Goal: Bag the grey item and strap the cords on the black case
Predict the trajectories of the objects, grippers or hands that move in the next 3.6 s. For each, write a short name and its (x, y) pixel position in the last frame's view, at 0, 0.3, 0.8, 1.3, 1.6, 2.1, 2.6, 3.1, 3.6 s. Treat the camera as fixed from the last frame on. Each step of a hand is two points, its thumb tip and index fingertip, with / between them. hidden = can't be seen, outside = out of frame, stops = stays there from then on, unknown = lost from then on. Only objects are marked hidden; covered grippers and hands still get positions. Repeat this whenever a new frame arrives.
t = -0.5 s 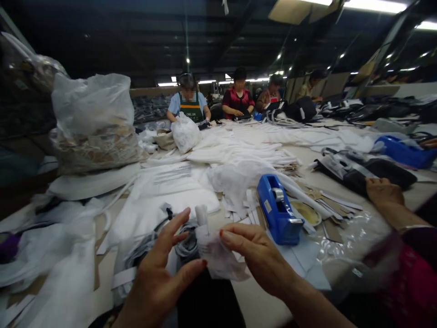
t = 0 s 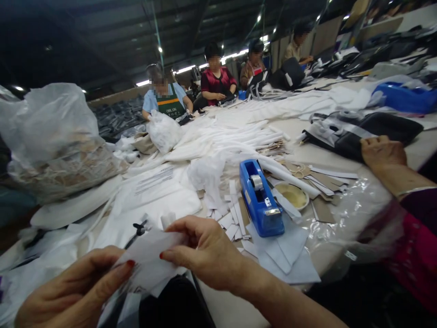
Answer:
small translucent printed plastic bag: (149, 262) (177, 254) (178, 270) outside (98, 319) (104, 301) (119, 296) (123, 296) (113, 307)
grey wrapped tag on a dark strap: (139, 225) (139, 225) (139, 225) (139, 225) (139, 225) (139, 225) (146, 224) (136, 265) (156, 291)
right hand: (156, 267)/(160, 241) (179, 242)/(189, 249) (177, 256)/(203, 260) (135, 298)/(172, 294) (120, 287)/(145, 294) (121, 281)/(146, 283) (129, 279)/(151, 281) (128, 272)/(151, 279) (127, 274)/(150, 279)

